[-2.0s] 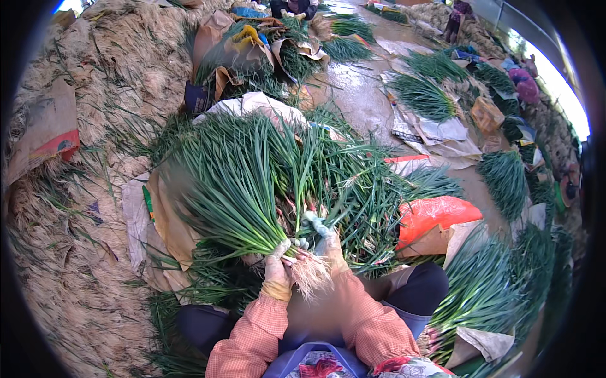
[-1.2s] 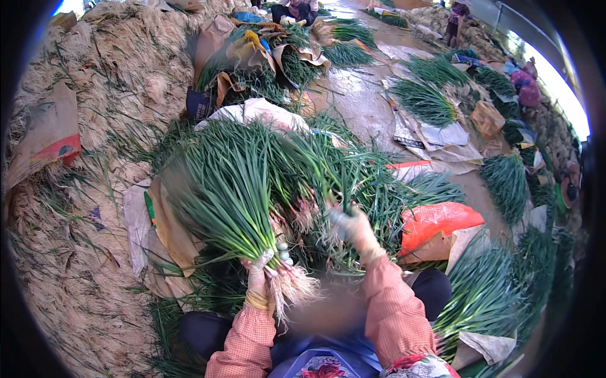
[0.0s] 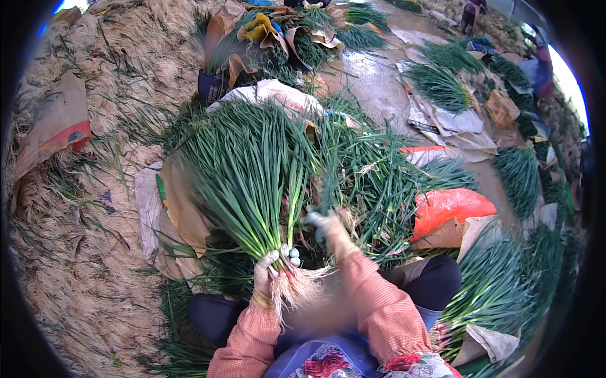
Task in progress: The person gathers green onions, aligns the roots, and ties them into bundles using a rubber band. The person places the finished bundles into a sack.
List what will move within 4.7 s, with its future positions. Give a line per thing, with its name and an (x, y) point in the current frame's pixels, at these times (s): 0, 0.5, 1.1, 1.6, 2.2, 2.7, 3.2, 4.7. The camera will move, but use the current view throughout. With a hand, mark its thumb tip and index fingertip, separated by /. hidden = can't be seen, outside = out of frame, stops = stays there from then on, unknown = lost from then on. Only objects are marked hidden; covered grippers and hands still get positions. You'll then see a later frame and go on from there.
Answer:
bunch of green onions: (256, 213) (238, 219) (248, 213) (228, 206) (228, 206) (230, 207) (253, 216) (248, 218)
left hand: (273, 254)/(285, 247) (238, 259)/(254, 238) (261, 253)/(281, 242) (243, 239)/(255, 219) (254, 240)/(260, 228) (256, 238)/(272, 228) (284, 245)/(299, 240) (274, 249)/(285, 247)
right hand: (313, 208)/(313, 206) (377, 170)/(368, 167) (303, 210)/(300, 201) (346, 250)/(343, 230) (341, 150)/(339, 148) (333, 182)/(328, 179) (309, 250)/(312, 243) (308, 230)/(313, 228)

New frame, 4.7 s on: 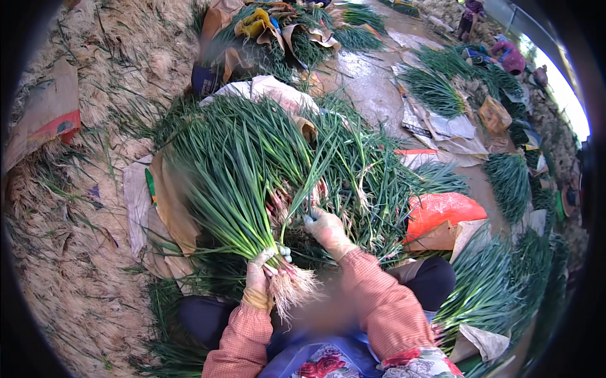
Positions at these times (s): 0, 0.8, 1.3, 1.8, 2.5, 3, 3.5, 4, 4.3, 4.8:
bunch of green onions: (242, 217) (229, 202) (236, 214) (251, 220) (249, 226) (249, 225) (251, 224) (250, 218) stops
single green onion: hidden (341, 165) (323, 187) (301, 203) hidden hidden hidden hidden hidden hidden
left hand: (269, 249)/(280, 247) (240, 237)/(251, 220) (253, 249)/(263, 231) (278, 255)/(293, 251) (265, 262)/(281, 262) (280, 262)/(291, 259) (291, 259)/(295, 253) (296, 257)/(300, 254) (292, 251)/(296, 246) (284, 260)/(294, 256)
right hand: (303, 230)/(308, 228) (353, 186)/(355, 187) (325, 231)/(327, 235) (312, 260)/(309, 248) (324, 200)/(314, 204) (287, 236)/(299, 223) (299, 216)/(301, 207) (301, 233)/(300, 226) (307, 216)/(307, 214) (291, 232)/(289, 236)

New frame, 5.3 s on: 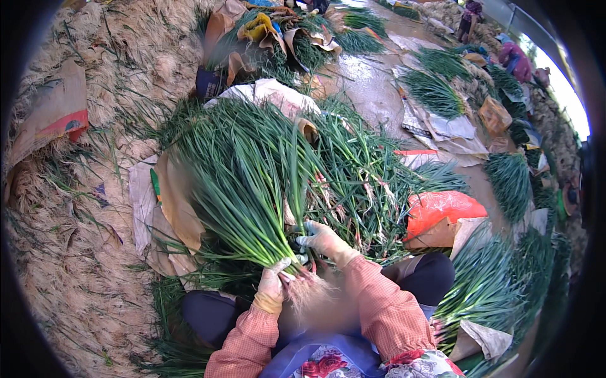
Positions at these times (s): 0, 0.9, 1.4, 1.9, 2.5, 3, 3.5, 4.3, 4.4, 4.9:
bunch of green onions: (256, 221) (240, 235) (254, 225) (248, 211) (246, 213) (252, 218) (252, 218) (246, 222) (258, 219) (252, 222)
thin green onion: hidden (316, 203) (350, 194) (350, 194) (350, 194) (350, 194) (350, 194) hidden hidden hidden
single green onion: hidden hidden hidden hidden hidden hidden hidden (296, 197) (296, 206) (283, 206)
left hand: (285, 262)/(293, 258) (265, 276)/(274, 265) (283, 256)/(291, 252) (271, 252)/(282, 246) (277, 245)/(291, 241) (278, 253)/(289, 251) (280, 250)/(292, 249) (276, 256)/(288, 250) (279, 255)/(290, 250) (272, 258)/(282, 254)
right hand: (296, 240)/(293, 229) (315, 211)/(310, 216) (296, 235)/(295, 238) (313, 186)/(318, 182) (307, 252)/(308, 246) (290, 222)/(288, 222) (304, 194)/(290, 194) (304, 242)/(306, 240) (299, 247)/(301, 251) (297, 224)/(292, 225)

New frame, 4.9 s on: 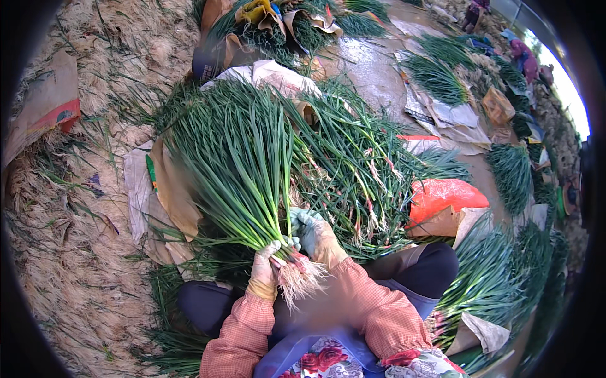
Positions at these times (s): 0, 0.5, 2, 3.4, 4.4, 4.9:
bunch of green onions: (254, 206) (243, 207) (230, 198) (240, 206) (218, 206) (237, 203)
left hand: (273, 244)/(285, 240) (254, 247)/(269, 232) (247, 232)/(262, 224) (262, 238)/(274, 235) (240, 244)/(259, 230) (258, 239)/(272, 232)
right hand: (301, 209)/(296, 210) (286, 201)/(298, 194) (323, 206)/(328, 200) (293, 198)/(290, 200) (293, 177)/(298, 173) (299, 203)/(291, 203)

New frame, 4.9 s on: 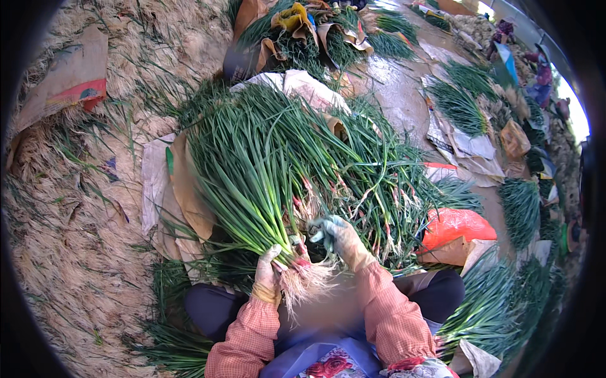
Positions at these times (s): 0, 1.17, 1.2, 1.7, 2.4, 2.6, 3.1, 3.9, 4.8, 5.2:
bunch of green onions: (258, 210) (250, 217) (248, 220) (255, 209) (260, 209) (259, 209) (256, 209) (260, 215) (274, 197) (264, 202)
left hand: (274, 249)/(289, 243) (261, 251)/(277, 240) (261, 252)/(278, 239) (270, 239)/(286, 231) (281, 241)/(290, 236) (276, 240)/(286, 235) (258, 247)/(277, 244) (267, 255)/(283, 254) (282, 240)/(300, 230) (272, 238)/(292, 229)
right hand: (321, 218)/(312, 217) (316, 168)/(314, 171) (314, 169)/(314, 172) (313, 223)/(312, 211) (294, 208)/(297, 203) (284, 212)/(287, 209) (283, 219)/(281, 223) (294, 214)/(288, 219) (395, 184)/(395, 187) (375, 188)/(384, 187)

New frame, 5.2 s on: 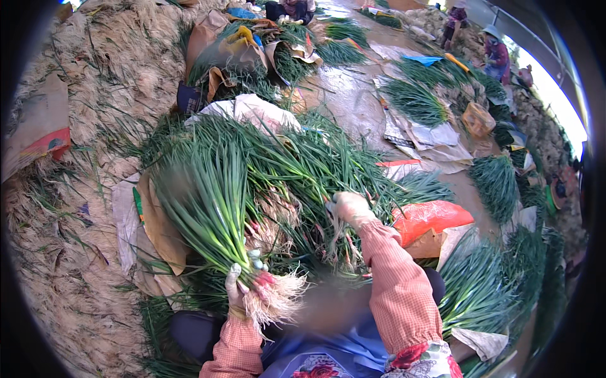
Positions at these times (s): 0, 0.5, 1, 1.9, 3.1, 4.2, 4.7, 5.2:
bunch of green onions: (220, 232) (233, 235) (229, 240) (233, 241) (216, 231) (218, 239) (225, 235) (227, 231)
left hand: (233, 265)/(251, 253) (257, 270)/(271, 264) (250, 274)/(270, 266) (267, 275)/(272, 269) (232, 261)/(256, 256) (228, 277)/(247, 270) (240, 271)/(260, 262) (241, 259)/(253, 252)
right hand: (330, 199)/(340, 196) (286, 266)/(288, 262) (277, 243)/(272, 240) (274, 233)/(274, 229) (338, 181)/(336, 185) (248, 263)/(245, 265) (285, 234)/(281, 229) (267, 274)/(271, 265)

